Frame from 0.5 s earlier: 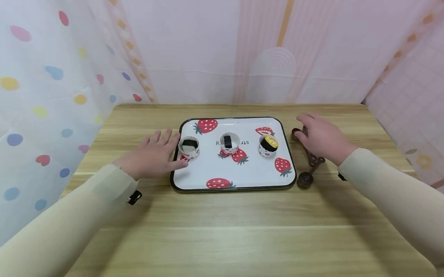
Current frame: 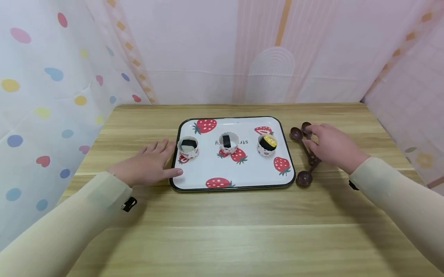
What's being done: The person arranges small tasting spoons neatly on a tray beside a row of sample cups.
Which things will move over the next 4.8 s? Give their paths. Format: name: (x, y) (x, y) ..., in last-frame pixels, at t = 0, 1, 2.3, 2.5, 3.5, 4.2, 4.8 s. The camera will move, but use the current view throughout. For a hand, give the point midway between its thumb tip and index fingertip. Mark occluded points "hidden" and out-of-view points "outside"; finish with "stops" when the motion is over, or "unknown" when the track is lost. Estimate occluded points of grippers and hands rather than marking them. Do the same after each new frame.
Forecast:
brown plastic measuring spoon: (309, 171) (310, 171) (309, 175) (309, 177) (301, 147) (257, 139) (226, 142)
left hand: (171, 157) (172, 166) unknown
right hand: (294, 136) (307, 156) (306, 164) (308, 166) (302, 167) (255, 164) (224, 166)

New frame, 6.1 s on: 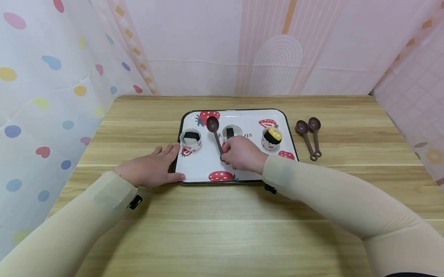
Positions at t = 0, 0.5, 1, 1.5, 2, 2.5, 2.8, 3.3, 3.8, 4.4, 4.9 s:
right hand: (214, 160) (213, 162) (212, 162) (210, 163) (210, 164) (210, 164) (213, 162) (225, 156) (248, 151) (271, 143) (293, 139)

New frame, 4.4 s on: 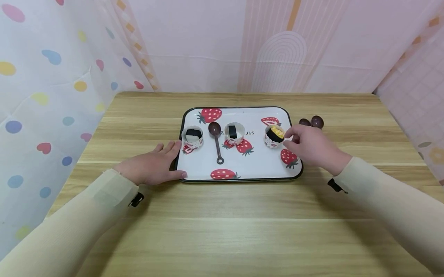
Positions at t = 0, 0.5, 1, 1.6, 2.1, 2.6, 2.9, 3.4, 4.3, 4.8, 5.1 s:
brown plastic measuring spoon: (307, 128) (307, 128) (307, 128) (311, 137) (310, 137) (310, 136) stops
right hand: (274, 142) (296, 137) (303, 143) (302, 142) (302, 143) stops

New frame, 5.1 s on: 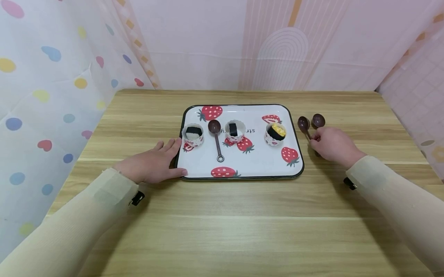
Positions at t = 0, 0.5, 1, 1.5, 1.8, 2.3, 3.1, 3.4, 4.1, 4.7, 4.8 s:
brown plastic measuring spoon: (307, 135) (306, 134) (304, 130) (303, 123) (299, 121) (283, 120) (244, 123) (243, 123) (236, 134) (241, 133) (241, 132)
right hand: (301, 144) (298, 144) (295, 141) (291, 135) (286, 130) (272, 130) (234, 137) (231, 137) (226, 148) (230, 147) (230, 147)

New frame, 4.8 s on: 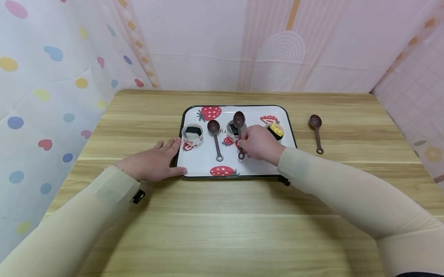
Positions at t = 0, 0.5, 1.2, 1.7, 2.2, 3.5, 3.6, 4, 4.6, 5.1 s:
brown plastic measuring spoon: (240, 132) (245, 132) (240, 136) (242, 136) (240, 136) (247, 138) (246, 137) (246, 136) (249, 132) (254, 128)
right hand: (229, 147) (234, 146) (232, 150) (233, 149) (232, 149) (237, 149) (237, 149) (237, 148) (239, 143) (244, 140)

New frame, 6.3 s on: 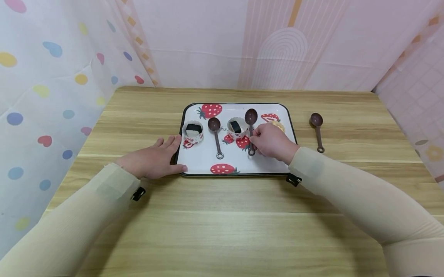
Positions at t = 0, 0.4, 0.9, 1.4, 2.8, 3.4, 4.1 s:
brown plastic measuring spoon: (251, 130) (253, 133) (254, 137) (255, 140) (259, 142) stops
right hand: (241, 143) (243, 146) (245, 150) (248, 152) (313, 130) (307, 142) (307, 143)

